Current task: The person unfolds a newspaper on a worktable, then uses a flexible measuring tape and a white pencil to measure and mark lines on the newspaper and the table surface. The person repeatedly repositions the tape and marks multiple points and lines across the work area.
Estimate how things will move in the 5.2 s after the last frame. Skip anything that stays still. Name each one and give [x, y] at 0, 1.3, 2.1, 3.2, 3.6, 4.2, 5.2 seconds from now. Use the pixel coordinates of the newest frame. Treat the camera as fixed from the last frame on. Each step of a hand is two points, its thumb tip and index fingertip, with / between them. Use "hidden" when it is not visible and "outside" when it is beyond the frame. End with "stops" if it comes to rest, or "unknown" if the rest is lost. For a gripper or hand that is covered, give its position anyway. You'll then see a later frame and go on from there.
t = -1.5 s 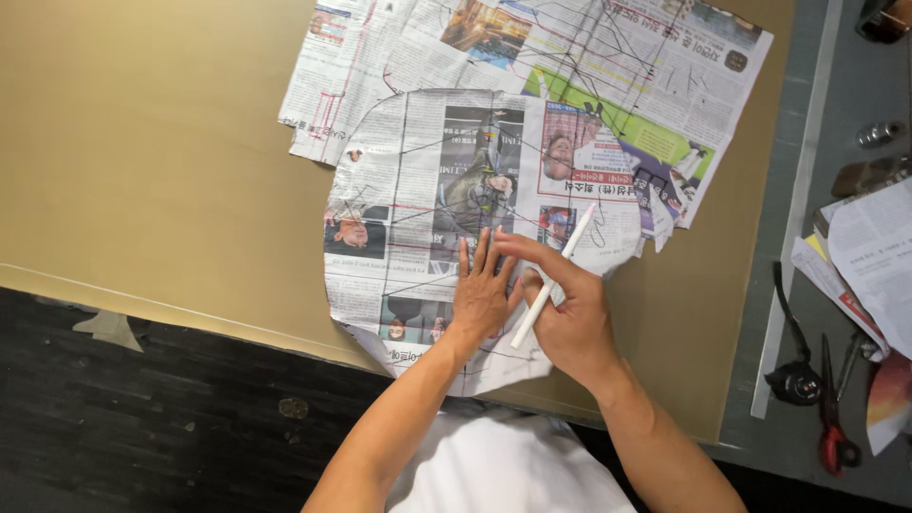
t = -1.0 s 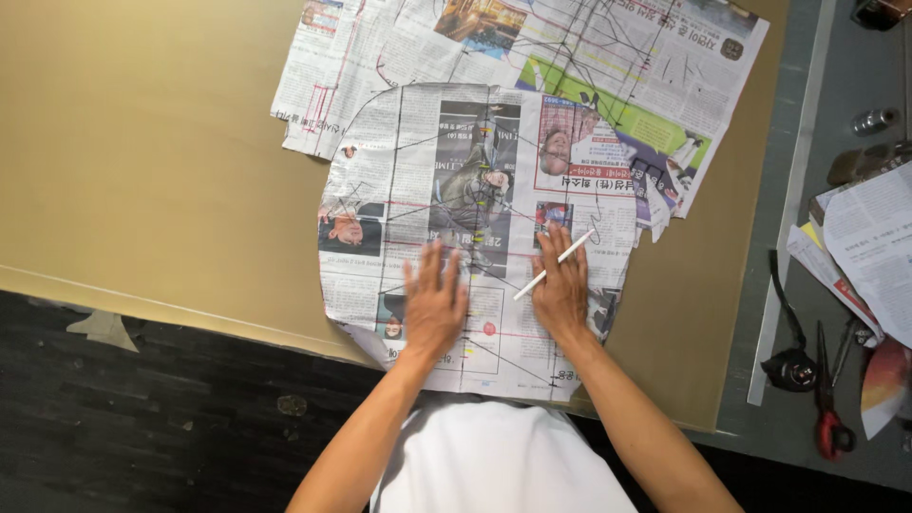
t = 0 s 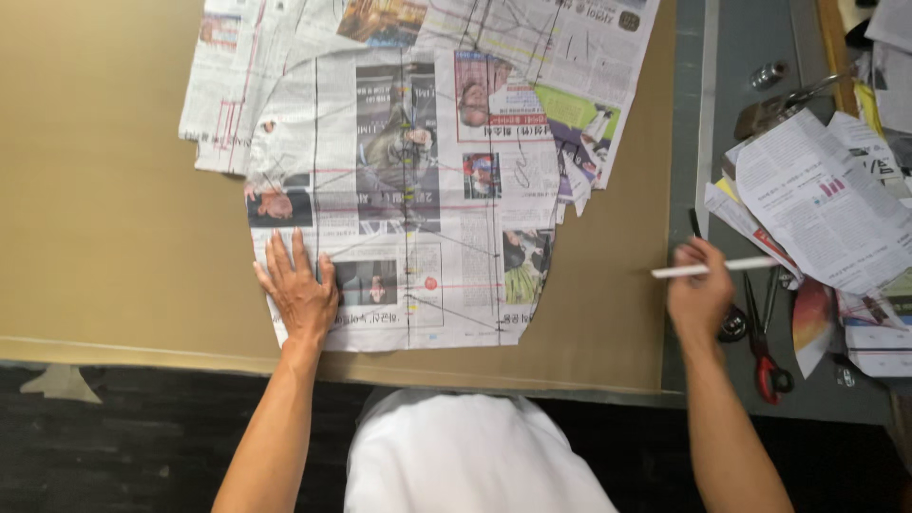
rounded newspaper pattern piece: [403, 200] [411, 220] [360, 228] hidden hidden [345, 185] [408, 155]
stack of notched newspaper patterns: [435, 29] outside outside outside stops
white pencil: [714, 268] [765, 87] [677, 5] [621, 79] [790, 300] [667, 254] [422, 282]
black tape measure with strap: [731, 323] [731, 323] [731, 323] [731, 323] [735, 308] [616, 258] [405, 326]
left hand: [326, 259]/[296, 233] [323, 256]/[288, 234] [287, 281]/[259, 261] unknown
right hand: [681, 255]/[694, 243] [752, 58]/[771, 53] [636, 30]/outside [600, 83]/[608, 55] [747, 279]/[791, 275] [625, 267]/[647, 233] [396, 303]/[392, 284]

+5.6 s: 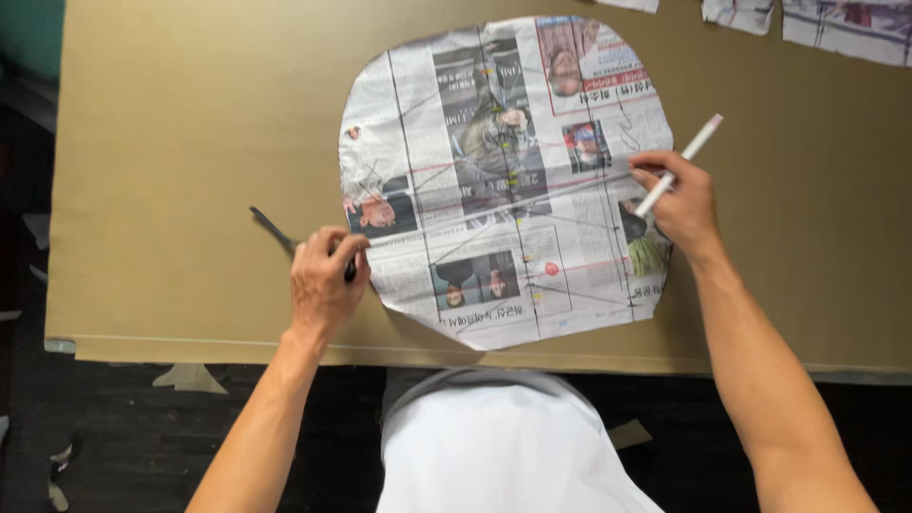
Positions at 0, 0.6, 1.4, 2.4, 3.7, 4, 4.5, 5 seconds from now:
white pencil: [678, 165] [636, 175] [669, 195] [410, 277] [227, 322] [237, 295] [251, 266] [249, 260]
black tape measure with strap: [346, 259] [351, 230] [370, 234] outside [76, 217] [77, 217] [80, 214] [85, 213]
left hand: [363, 255]/[364, 241] [364, 230]/[360, 225] [388, 232]/[381, 224] [21, 305]/[27, 303] [132, 225]/[141, 217] [126, 225]/[148, 218] [137, 222]/[147, 215] [137, 222]/[155, 214]
right hand: [635, 173]/[636, 159] [611, 172]/[603, 160] [628, 200]/[630, 183] [390, 277]/[382, 254] [233, 331]/[189, 313] [230, 301]/[199, 280] [242, 276]/[219, 247] [240, 272]/[217, 245]

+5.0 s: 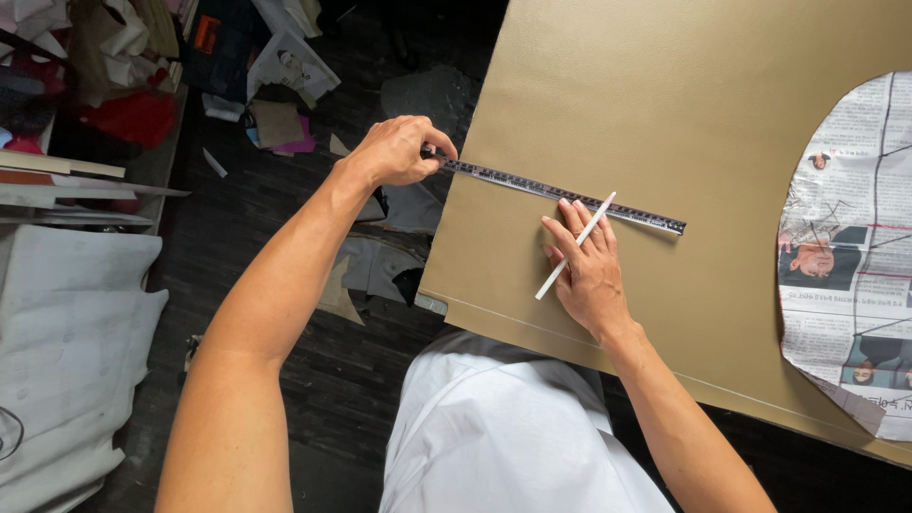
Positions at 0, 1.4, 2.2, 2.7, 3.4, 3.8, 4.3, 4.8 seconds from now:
rounded newspaper pattern piece: [855, 256] [855, 256] [855, 256] [855, 256] outside outside outside outside
white pencil: [576, 245] [772, 303] [738, 275] [739, 271] [852, 256] [868, 265] [901, 269] [768, 249]
black tape measure with strap: [429, 154] [426, 144] [423, 139] [422, 139] [407, 149] [463, 172] [485, 160] [486, 162]
left hand: [436, 165]/[450, 159] [443, 157]/[449, 150] [441, 153]/[447, 141] [438, 152]/[445, 143] [432, 159]/[429, 141] [489, 179]/[485, 172] [502, 165]/[502, 159] [493, 171]/[494, 166]
right hand: [552, 253]/[545, 220] [790, 283]/[732, 263] [703, 245]/[704, 232] [702, 242]/[699, 232] [840, 235]/[885, 212] [858, 247]/[906, 224] [872, 247]/[903, 223] [746, 223]/[756, 198]

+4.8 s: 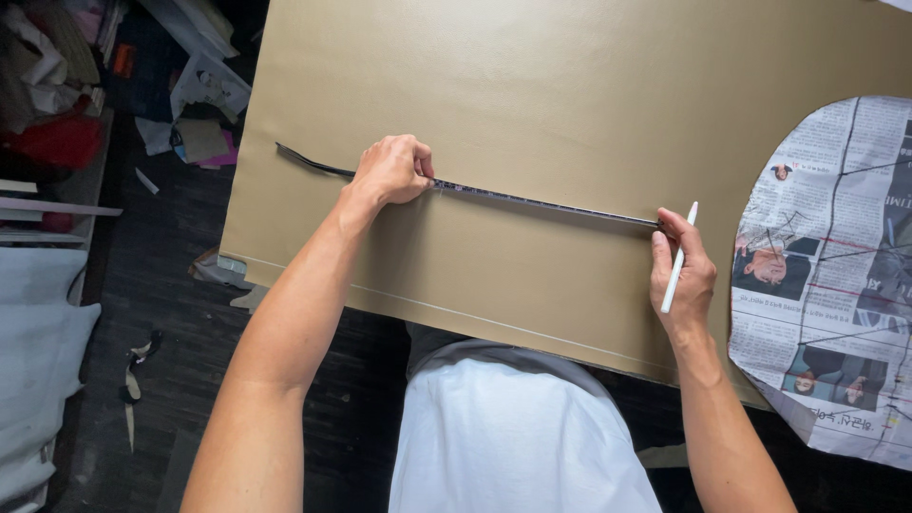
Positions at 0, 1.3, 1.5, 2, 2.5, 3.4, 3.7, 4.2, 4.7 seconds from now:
white pencil: [680, 256] [702, 275] [701, 274] [713, 273] [717, 282] hidden hidden [636, 206] [634, 59]
black tape measure with strap: [416, 174] [404, 174] [404, 174] [407, 176] [386, 179] outside outside outside outside
left hand: [427, 183]/[427, 178] [420, 184]/[414, 177] [420, 186]/[413, 177] [421, 186]/[415, 180] [401, 189]/[395, 183] outside outside outside outside
right hand: [659, 232]/[667, 209] [664, 245]/[665, 233] [667, 243]/[666, 232] [672, 244]/[668, 233] [677, 251]/[673, 242] unknown

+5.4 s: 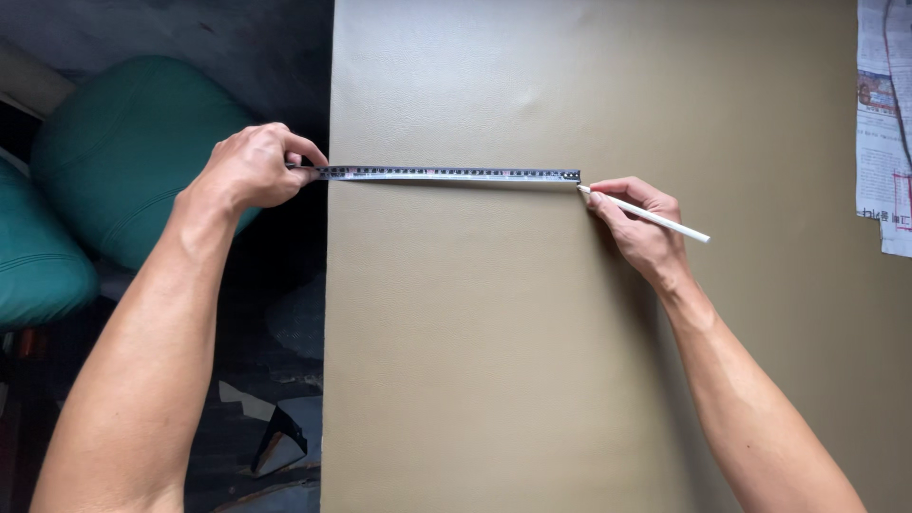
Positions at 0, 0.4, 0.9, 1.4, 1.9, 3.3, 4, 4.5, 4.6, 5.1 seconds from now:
rounded newspaper pattern piece: [896, 419] [896, 419] [896, 419] [896, 419] [896, 419] [896, 419] [896, 419] outside [903, 394] [721, 380]
white pencil: [644, 214] [642, 211] [641, 220] [732, 266] [795, 254] [763, 218] [760, 205] [848, 318] [835, 363] [692, 488]
black tape measure with strap: [295, 170] [298, 155] [301, 155] [438, 178] [471, 177] [455, 168] [442, 165] [377, 297] [399, 304] [508, 457]
left hand: [311, 180]/[325, 170] [315, 167]/[328, 161] [315, 162]/[327, 155] [451, 182]/[455, 177] [469, 179]/[481, 176] [471, 178]/[474, 171] [461, 172]/[463, 167] [396, 257]/[392, 248] [394, 253]/[390, 244] [539, 448]/[533, 437]
right hand: [596, 197]/[591, 189] [596, 196]/[591, 190] [593, 201]/[590, 196] [687, 236]/[683, 228] [755, 226]/[752, 221] [725, 199]/[721, 192] [722, 188]/[719, 187] [853, 298]/[864, 288] [844, 339]/[870, 338] [668, 456]/[670, 424]

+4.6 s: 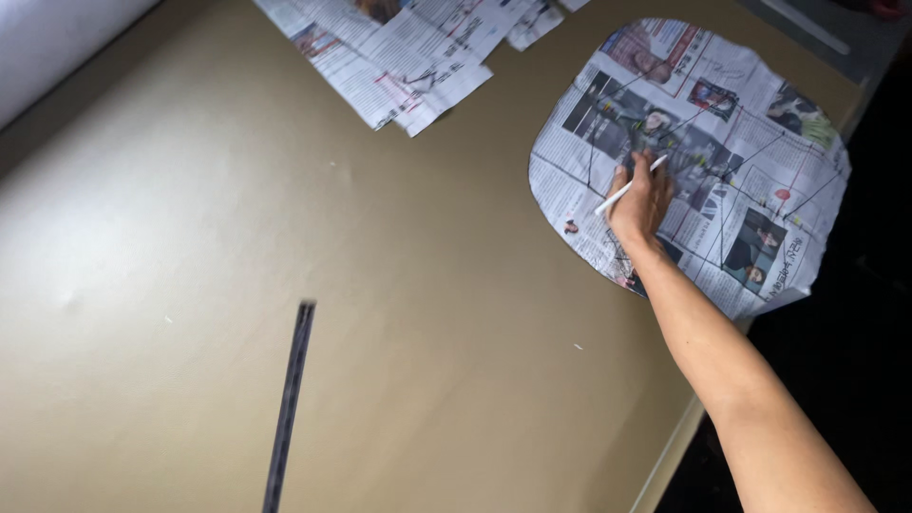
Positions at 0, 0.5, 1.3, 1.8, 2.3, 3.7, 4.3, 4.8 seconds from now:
rounded newspaper pattern piece: [691, 164] [543, 329] [733, 278] [813, 262] stops
white pencil: [631, 185] [577, 403] [794, 249] [649, 310] [745, 251] [777, 259] [768, 266] [735, 258]
black tape measure with strap: [278, 477] outside [516, 489] [519, 461] [511, 428] [495, 428] stops
left hand: [236, 452]/[228, 448] [435, 498]/[430, 490] [528, 468]/[520, 464] [532, 438]/[525, 436] [515, 415]/[514, 413] [507, 417]/[504, 413] stops
right hand: [621, 164]/[634, 147] [547, 393]/[528, 372] [748, 250]/[735, 227] [614, 329]/[611, 328] [694, 258]/[685, 252] [738, 255]/[730, 251] [743, 265]/[724, 256] [701, 261]/[683, 249]

